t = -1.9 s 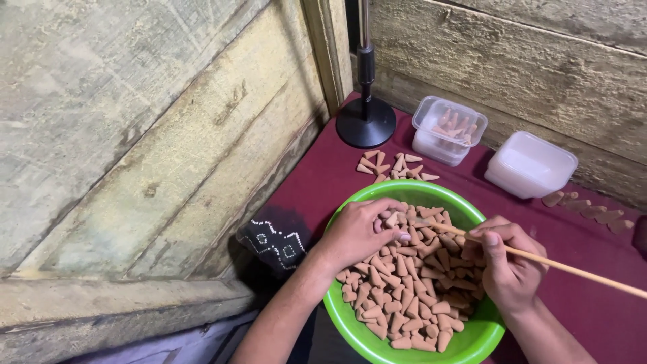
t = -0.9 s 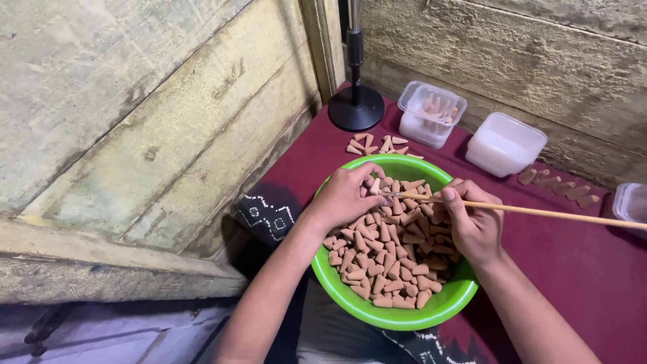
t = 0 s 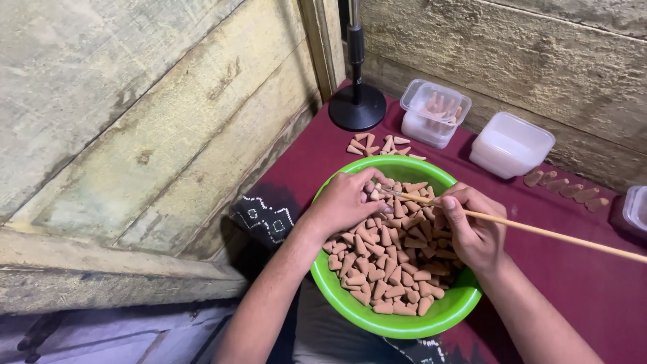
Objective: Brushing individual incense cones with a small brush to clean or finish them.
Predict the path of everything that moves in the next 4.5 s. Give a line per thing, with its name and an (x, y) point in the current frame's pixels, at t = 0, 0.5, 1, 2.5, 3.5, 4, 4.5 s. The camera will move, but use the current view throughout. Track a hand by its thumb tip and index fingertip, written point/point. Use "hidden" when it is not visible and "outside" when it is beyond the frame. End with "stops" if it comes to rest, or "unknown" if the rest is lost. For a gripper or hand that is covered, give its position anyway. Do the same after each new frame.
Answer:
tan incense cone: (375, 193) (376, 191) (376, 189) (371, 182) stops
left hand: (383, 215)/(384, 187) (382, 212)/(385, 184) (385, 209)/(385, 182) (385, 187)/(390, 181) (386, 190)/(384, 179) (374, 184)/(379, 174) (375, 186)/(376, 177)

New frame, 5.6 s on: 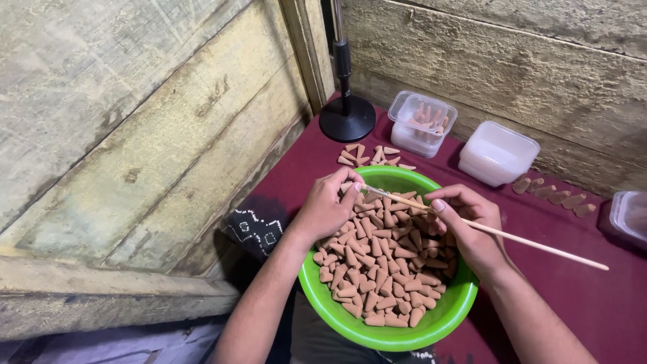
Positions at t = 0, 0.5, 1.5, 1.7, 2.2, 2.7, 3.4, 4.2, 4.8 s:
long wooden-handled paintbrush: (485, 229) (486, 232) (481, 237) (481, 239) (480, 240) (479, 242) (482, 249) (484, 251) (488, 245)
left hand: (358, 191)/(364, 189) (358, 191)/(362, 191) (352, 180)/(354, 199) (352, 181)/(353, 197) (352, 180)/(354, 197) (355, 183)/(358, 194) (356, 188)/(370, 183) (368, 187)/(373, 173) (367, 190)/(371, 176)
right hand: (436, 200)/(428, 195) (427, 203)/(433, 236) (427, 209)/(435, 237) (427, 210)/(434, 238) (425, 210)/(435, 238) (424, 212)/(434, 238) (429, 209)/(435, 238) (429, 213)/(437, 243) (436, 209)/(441, 239)

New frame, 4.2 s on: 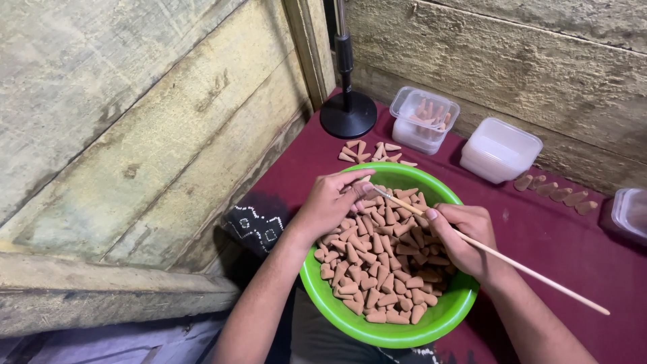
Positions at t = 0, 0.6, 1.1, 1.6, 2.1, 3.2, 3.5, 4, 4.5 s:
long wooden-handled paintbrush: (487, 249) (491, 243) (487, 245) (481, 247) (488, 249) (480, 251) (481, 257) (479, 251) (476, 257)

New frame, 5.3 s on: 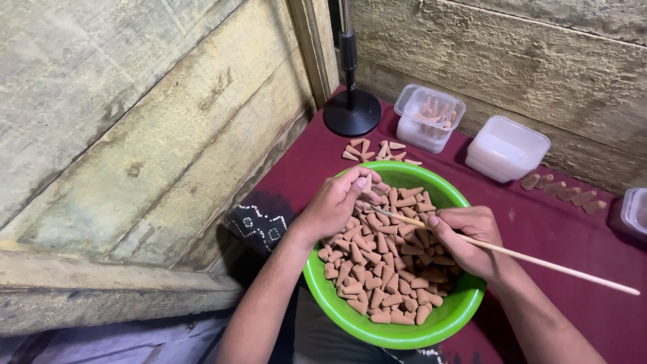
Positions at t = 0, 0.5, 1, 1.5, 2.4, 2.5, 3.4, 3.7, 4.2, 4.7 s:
long wooden-handled paintbrush: (500, 250) (504, 249) (506, 248) (489, 250) (489, 251) (489, 252) (490, 254) (488, 255) (494, 254) (493, 251)
tan incense cone: (366, 180) (371, 186) (370, 184) (372, 180) (369, 184) (370, 184) (367, 181) (365, 181) (363, 174) (353, 160)
left hand: (364, 177)/(380, 180) (371, 178)/(380, 177) (372, 179)/(376, 174) (375, 179)/(377, 170) (370, 183)/(372, 176) (370, 184)/(371, 179) (366, 179)/(371, 167) (363, 176)/(369, 163) (367, 176)/(365, 162) (357, 166)/(357, 153)
right hand: (432, 217)/(448, 249) (442, 209)/(454, 244) (444, 207)/(451, 243) (437, 207)/(445, 237) (431, 210)/(445, 242) (431, 210)/(446, 242) (429, 213)/(445, 244) (423, 218)/(439, 250) (434, 211)/(443, 245) (438, 208)/(443, 239)

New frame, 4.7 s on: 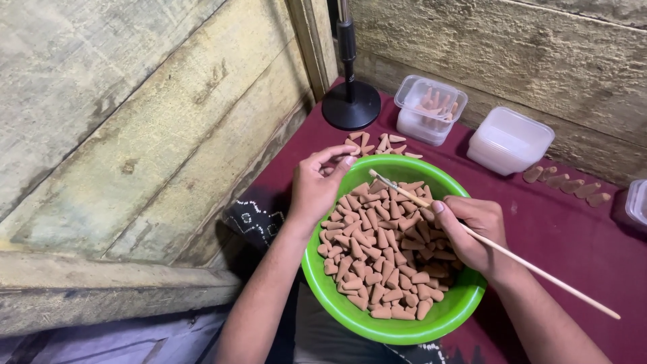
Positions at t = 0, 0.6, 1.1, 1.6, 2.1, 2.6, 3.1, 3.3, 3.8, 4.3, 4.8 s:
long wooden-handled paintbrush: (494, 246) (496, 242) (510, 241) stops
left hand: (356, 160)/(355, 147) (366, 170)/(366, 176) (397, 217)/(404, 208) (411, 287)/(428, 236) (406, 243)/(417, 234) (410, 232)/(414, 223) (377, 193)/(386, 184) (372, 231)/(374, 218) (366, 238)/(370, 211) (365, 252)/(367, 238) (376, 248)/(376, 234)
right hand: (439, 202)/(444, 233) (456, 192)/(451, 208) (464, 187)/(459, 180) (459, 189)/(453, 183) (453, 191)/(448, 189) (453, 191)/(445, 189) (460, 188)/(457, 189) (458, 189)/(455, 190) (456, 187)/(451, 185) (453, 189)/(448, 189) (450, 190)/(444, 190)

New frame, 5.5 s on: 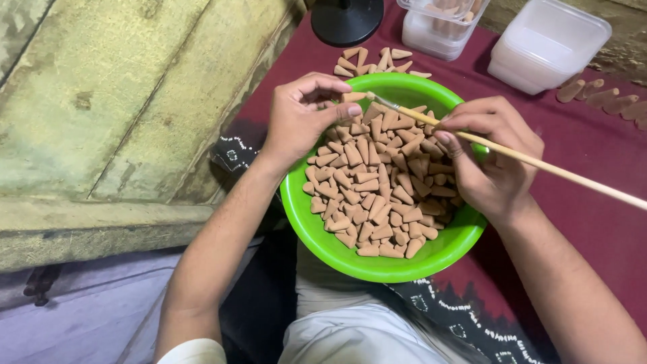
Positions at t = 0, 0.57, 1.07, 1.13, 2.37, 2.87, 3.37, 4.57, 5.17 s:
long wooden-handled paintbrush: (514, 154) (498, 161) (494, 186) (494, 187) (500, 165) (497, 168) (500, 162) (508, 156) (509, 155)
tan incense cone: (354, 97) (357, 99) (360, 99) (360, 99) (364, 105) (364, 105) (363, 103) (364, 106) (365, 109)
left hand: (356, 108)/(349, 90) (363, 108)/(357, 79) (356, 98)/(364, 78) (357, 98)/(365, 78) (362, 102)/(368, 85) (362, 102)/(368, 84) (361, 103)/(366, 83) (363, 103)/(367, 89) (368, 109)/(369, 98)
right hand: (437, 129)/(447, 124) (433, 135)/(442, 124) (427, 139)/(442, 146) (427, 141)/(440, 149) (429, 149)/(443, 149) (433, 143)/(443, 149) (423, 147)/(442, 148) (437, 142)/(445, 146) (445, 138)/(457, 143)

